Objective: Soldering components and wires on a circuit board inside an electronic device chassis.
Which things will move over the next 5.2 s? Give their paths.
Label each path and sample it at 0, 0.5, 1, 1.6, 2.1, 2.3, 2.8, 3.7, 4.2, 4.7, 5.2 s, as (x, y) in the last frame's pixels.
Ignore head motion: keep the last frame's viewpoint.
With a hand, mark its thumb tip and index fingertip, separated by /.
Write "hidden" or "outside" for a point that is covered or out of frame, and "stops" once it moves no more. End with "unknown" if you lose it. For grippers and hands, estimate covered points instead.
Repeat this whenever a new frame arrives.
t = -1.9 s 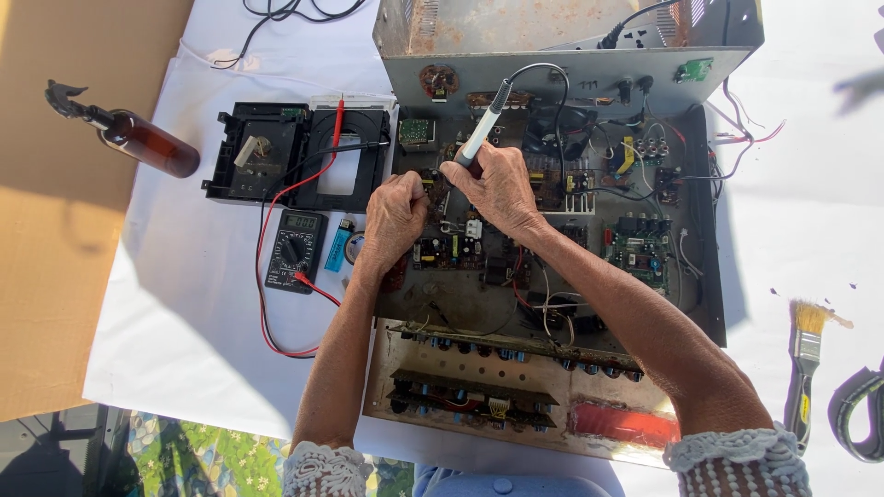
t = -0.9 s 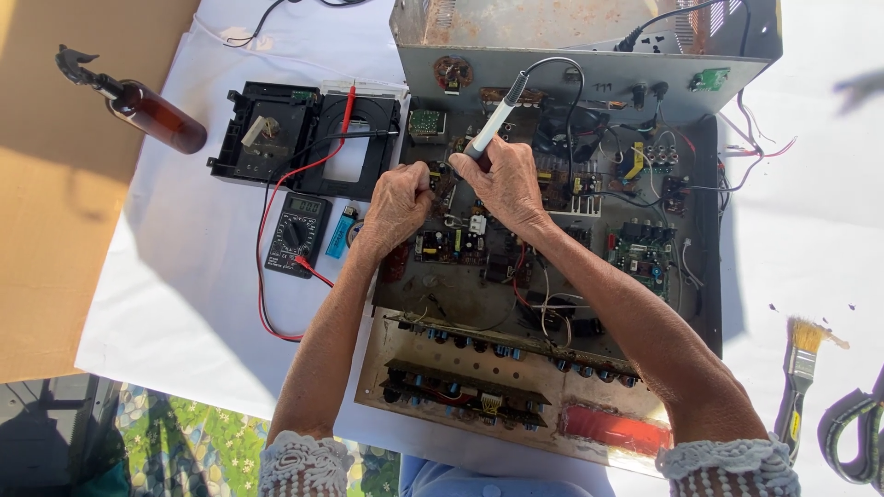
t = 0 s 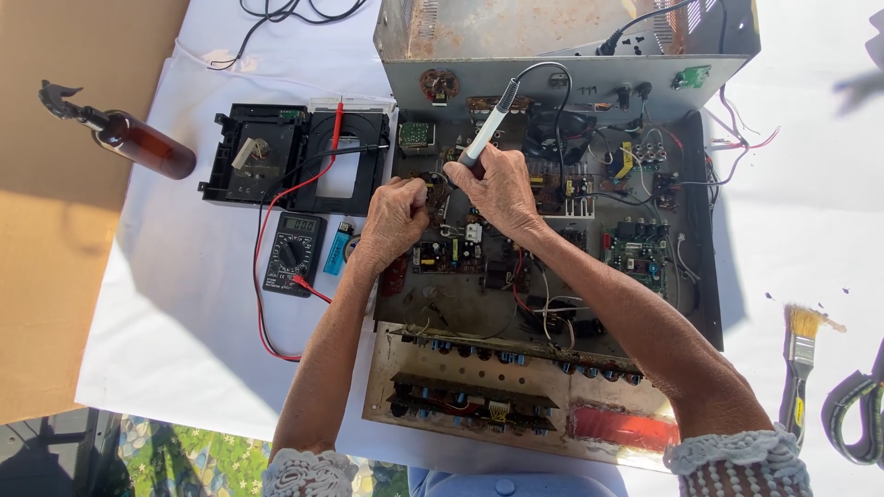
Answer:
left hand: (420, 210)/(413, 211) (419, 208)/(413, 211) (418, 209)/(418, 210) (419, 206)/(420, 207) (418, 202)/(419, 204) (418, 201)/(418, 203) (417, 202)/(418, 204) (419, 202)/(420, 203) (409, 204)/(410, 204) (402, 195)/(404, 196) (407, 198)/(411, 199)

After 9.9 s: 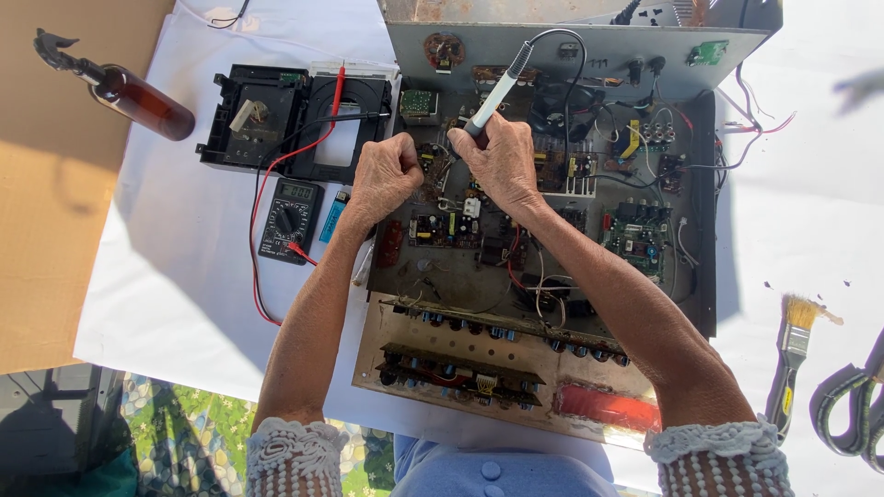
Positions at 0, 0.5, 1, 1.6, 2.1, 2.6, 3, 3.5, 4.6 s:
soldering iron with pale handle: (482, 116) (481, 117) (482, 116) (484, 114) (482, 116) (479, 116) (481, 117) (480, 115) (619, 30)
right hand: (453, 130)/(471, 136) (455, 128)/(473, 139) (454, 129)/(472, 140) (455, 127)/(472, 140) (456, 127)/(471, 140) (454, 131)/(470, 139) (458, 130)/(468, 135) (457, 129)/(470, 138) (613, 19)/(594, 46)

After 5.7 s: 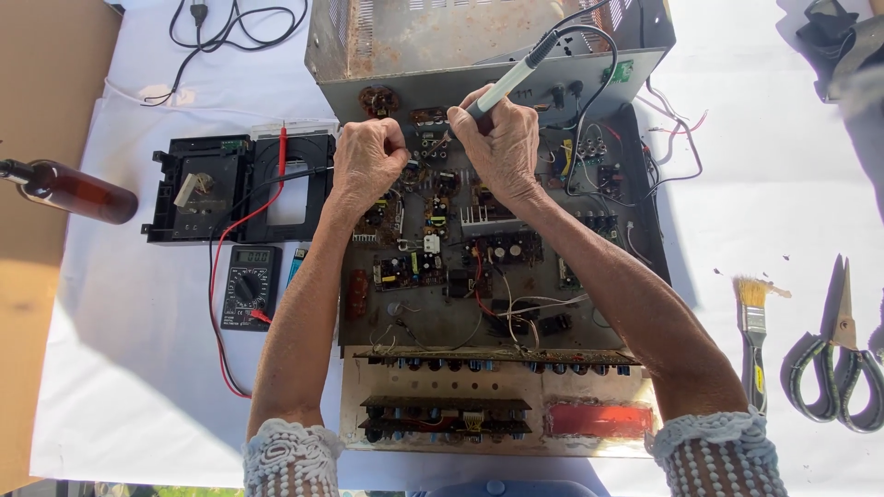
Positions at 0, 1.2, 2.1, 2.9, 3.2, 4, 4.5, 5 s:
soldering iron with pale handle: (486, 101) (465, 129) stops
right hand: (454, 109)/(460, 122) (437, 138)/(442, 139) stops

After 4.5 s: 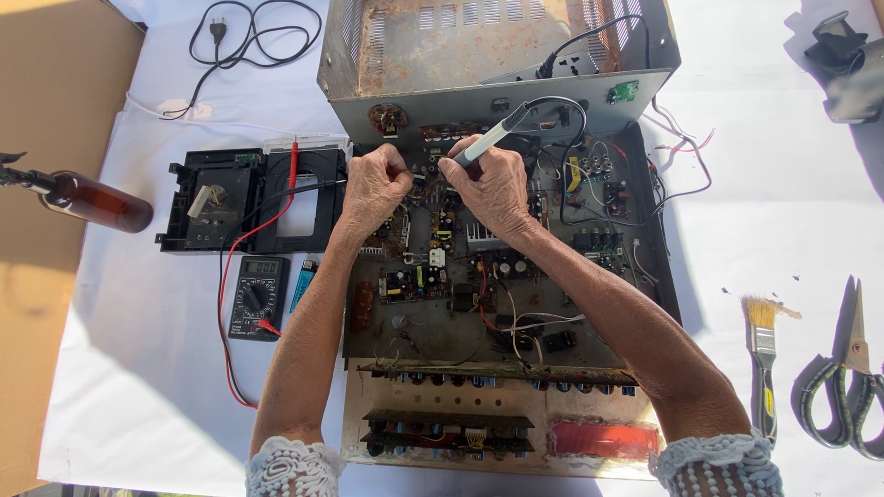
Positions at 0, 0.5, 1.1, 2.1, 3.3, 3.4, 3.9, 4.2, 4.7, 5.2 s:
left hand: (405, 177)/(406, 174) (410, 175)/(409, 174) (411, 176)/(410, 175) (414, 177)/(412, 176) (414, 179)/(412, 177) (412, 180)/(412, 179) (400, 191)/(401, 189) stops

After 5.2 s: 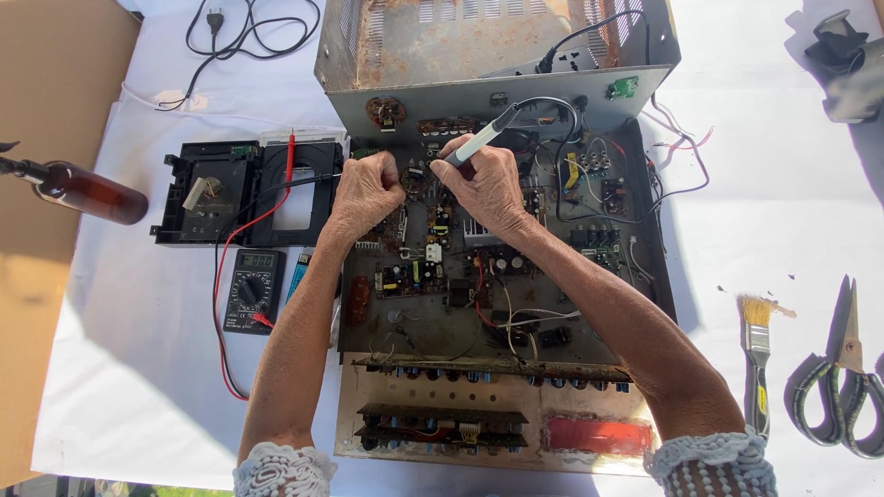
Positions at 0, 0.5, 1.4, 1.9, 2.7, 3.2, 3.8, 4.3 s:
soldering iron with pale handle: (466, 150) (463, 154) (458, 156) (457, 157) (459, 159) (482, 149) (699, 196) (623, 299)
small yellow solder wire spool: hidden hidden hidden hidden hidden (389, 184) (508, 208) (397, 288)
left hand: (396, 187)/(396, 187) (396, 185)/(396, 185) (400, 190)/(399, 188) (398, 197)/(395, 195) (403, 195)/(405, 192) (397, 183)/(401, 184) (529, 216)/(529, 219) (426, 271)/(425, 281)
right hand: (436, 162)/(443, 157) (438, 162)/(443, 157) (436, 168)/(440, 160) (433, 168)/(441, 169) (438, 168)/(440, 159) (455, 159)/(457, 153) (627, 195)/(640, 177) (561, 280)/(565, 260)

